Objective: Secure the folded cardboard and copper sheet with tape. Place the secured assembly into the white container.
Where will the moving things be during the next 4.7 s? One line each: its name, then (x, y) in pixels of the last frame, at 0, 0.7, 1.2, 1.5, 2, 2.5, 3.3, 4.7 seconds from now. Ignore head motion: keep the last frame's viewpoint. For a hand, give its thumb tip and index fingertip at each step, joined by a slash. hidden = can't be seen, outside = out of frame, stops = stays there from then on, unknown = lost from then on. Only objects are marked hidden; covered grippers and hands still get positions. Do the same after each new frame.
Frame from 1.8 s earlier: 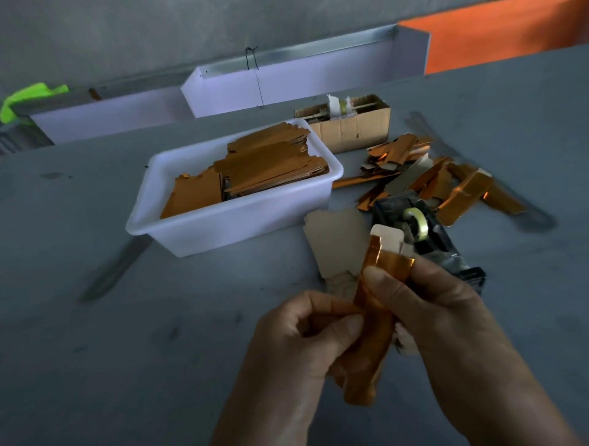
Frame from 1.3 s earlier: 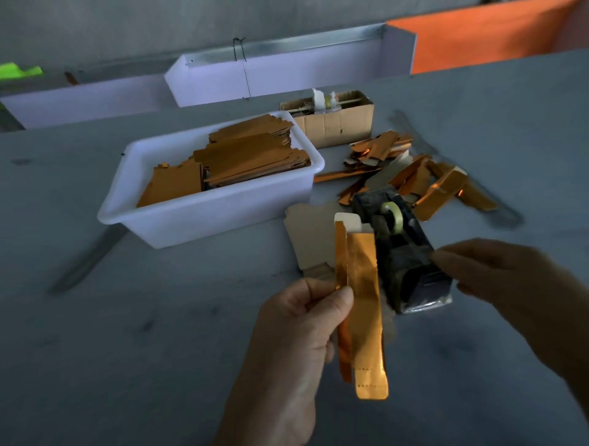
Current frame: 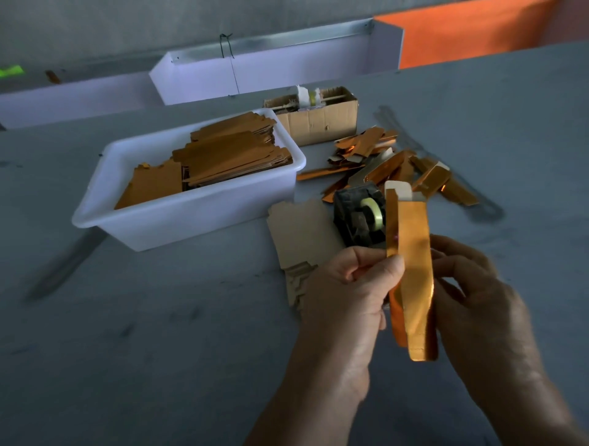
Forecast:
copper foil cardboard sleeve: (411, 271) (410, 264) (406, 276) (399, 278) (395, 255) (382, 246) (414, 199) (414, 199)
copper foil cardboard sleeve: (304, 235) (304, 235) (304, 235) (304, 235) (304, 235) (304, 235) (309, 232) (325, 225)
left hand: (401, 259)/(406, 267) (409, 253)/(410, 253) (406, 263)/(412, 267) (398, 271)/(406, 277) (382, 261)/(397, 277) (369, 239)/(365, 242) (294, 227)/(282, 254) (291, 221)/(290, 234)
right hand: (411, 273)/(408, 279) (489, 290)/(442, 270) (417, 277)/(396, 193) (387, 272)/(393, 197) (382, 264)/(382, 201) (387, 249)/(367, 214) (432, 181)/(455, 167) (341, 235)/(343, 228)

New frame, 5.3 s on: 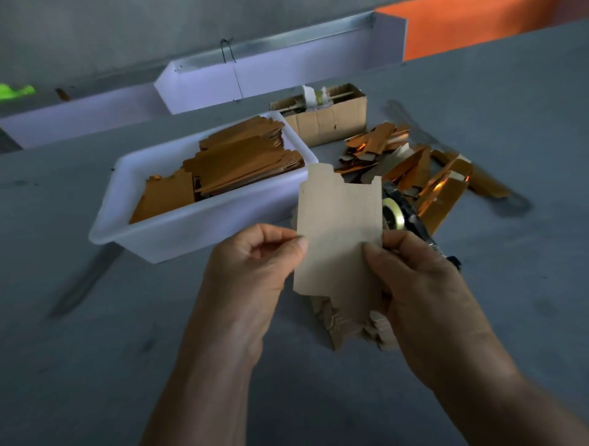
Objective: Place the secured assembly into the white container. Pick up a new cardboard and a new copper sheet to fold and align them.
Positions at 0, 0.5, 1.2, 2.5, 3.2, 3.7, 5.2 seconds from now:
copper foil cardboard sleeve: (339, 241) (345, 246) (340, 247) (313, 268) (305, 259) (311, 274) (335, 291)
left hand: (305, 238)/(307, 242) (310, 235)/(311, 245) (309, 230)/(315, 222) (324, 252)/(313, 241) (340, 260)/(333, 250) (330, 256)/(324, 251) (362, 316)/(363, 286)
right hand: (367, 244)/(354, 246) (377, 256)/(356, 239) (363, 261)/(349, 254) (328, 272)/(339, 257) (308, 300)/(328, 261) (326, 289)/(336, 284) (382, 235)/(367, 173)

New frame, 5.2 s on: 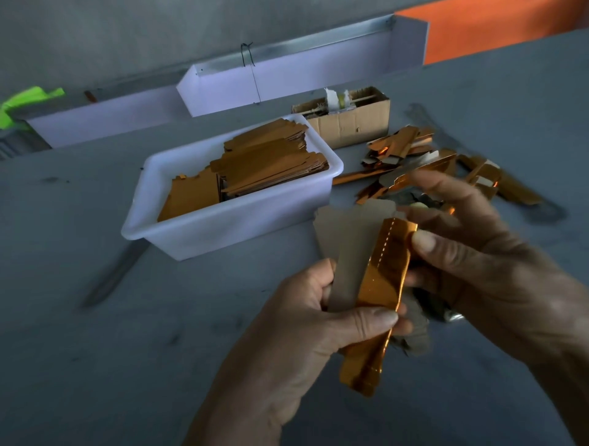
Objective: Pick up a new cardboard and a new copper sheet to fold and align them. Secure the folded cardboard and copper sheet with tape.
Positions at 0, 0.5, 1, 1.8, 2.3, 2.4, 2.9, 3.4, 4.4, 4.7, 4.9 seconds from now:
copper foil cardboard sleeve: (374, 292) (380, 287) (388, 291) (391, 297) (387, 296) (388, 291) (397, 294) (399, 328) (473, 283) (472, 284) (486, 277)
left hand: (397, 319)/(397, 289) (396, 320)/(390, 270) (428, 317)/(374, 204) (415, 294)/(406, 278) (382, 277)/(389, 253) (374, 286)/(386, 254) (374, 309)/(392, 274) (404, 311)/(405, 316) (464, 264)/(474, 272) (467, 262)/(477, 275) (482, 256)/(490, 268)

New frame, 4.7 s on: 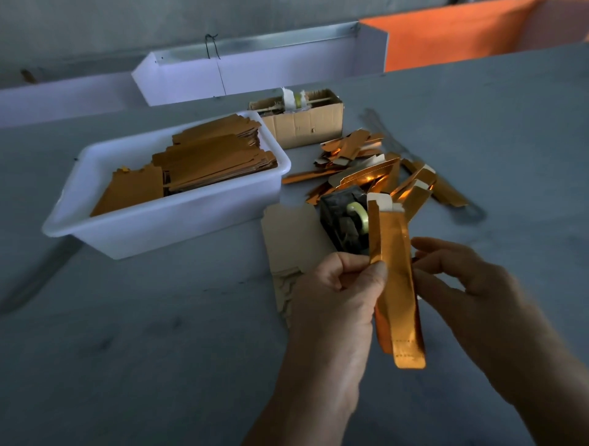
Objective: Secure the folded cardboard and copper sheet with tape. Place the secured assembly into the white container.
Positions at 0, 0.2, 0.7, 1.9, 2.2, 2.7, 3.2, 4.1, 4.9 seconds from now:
copper foil cardboard sleeve: (394, 279) (407, 272) (404, 271) (373, 294) (373, 294) (368, 281) (394, 179) (402, 183) (402, 183)
copper foil cardboard sleeve: (296, 238) (296, 238) (296, 238) (296, 238) (296, 238) (296, 238) (296, 238) (306, 229) (277, 256)
black tape dispenser: (355, 230) (355, 230) (355, 230) (355, 230) (355, 230) (355, 230) (355, 230) (375, 239) (361, 230)
stack of flat cardboard blanks: (294, 276) (294, 276) (294, 276) (294, 276) (294, 276) (294, 276) (294, 276) (313, 273) (282, 311)
left hand: (387, 258)/(394, 270) (399, 252)/(403, 263) (400, 247)/(398, 252) (377, 262)/(390, 276) (360, 264)/(381, 274) (360, 279)/(364, 277) (280, 252)/(260, 276) (305, 234)/(296, 246) (250, 267)/(243, 270)
right hand: (398, 271)/(400, 288) (399, 276)/(395, 286) (428, 268)/(423, 277) (355, 280)/(370, 211) (353, 285)/(361, 223) (368, 319)/(342, 263) (394, 164)/(397, 162) (327, 297)/(345, 238) (314, 336)/(307, 315)

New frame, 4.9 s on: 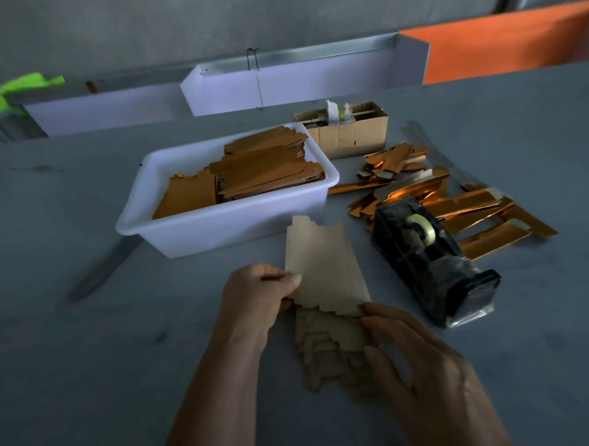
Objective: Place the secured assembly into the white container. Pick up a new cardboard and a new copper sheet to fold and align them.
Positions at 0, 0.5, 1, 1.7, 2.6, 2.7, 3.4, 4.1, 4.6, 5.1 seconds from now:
copper foil cardboard sleeve: (325, 267) (344, 240) (352, 252) (333, 262) (325, 281) (326, 282) (321, 271) (351, 300) (354, 305) (357, 291)
stack of flat cardboard blanks: (334, 322) (327, 278) stops
left hand: (297, 275)/(291, 278) (315, 261)/(318, 268) (317, 258)/(331, 248) (317, 258)/(326, 246) (346, 267)/(338, 261) (340, 266)/(335, 266) (343, 259)/(357, 285) (363, 295)/(363, 277) (348, 288)/(354, 273) (339, 294)/(343, 269)
right hand: (365, 350)/(357, 328) (401, 276)/(374, 257) (373, 280)/(380, 259) (357, 243)/(350, 248) (354, 276)/(353, 278) (350, 279)/(353, 274) (344, 289)/(332, 259) (369, 274)/(355, 280) (366, 279)/(350, 281) (361, 272)/(336, 268)

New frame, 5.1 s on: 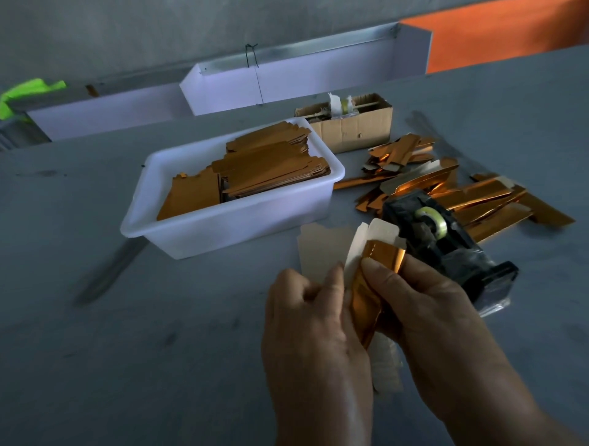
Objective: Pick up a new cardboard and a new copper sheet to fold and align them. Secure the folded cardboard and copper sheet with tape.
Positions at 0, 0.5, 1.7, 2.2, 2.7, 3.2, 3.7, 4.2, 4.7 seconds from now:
copper foil cardboard sleeve: (371, 290) (387, 282) (361, 298) (415, 283) (409, 297) (403, 295) (449, 291) (438, 282) (427, 294)
black tape dispenser: (446, 250) (446, 250) (421, 257) (438, 260) stops
left hand: (349, 291)/(353, 266) (378, 308)/(365, 285) (354, 292)/(364, 300) (403, 277)/(409, 286) (398, 292)/(407, 298) (396, 291)/(397, 300) (440, 280)/(441, 285) (431, 275)/(434, 279) (420, 285)/(423, 284)
right hand: (373, 269)/(346, 265) (358, 276)/(355, 293) (439, 270)/(434, 274) (427, 265)/(423, 277) (447, 270)/(441, 276) (436, 306)/(438, 313) (440, 307)/(439, 310) (456, 303)/(458, 310) (436, 312)/(413, 287)

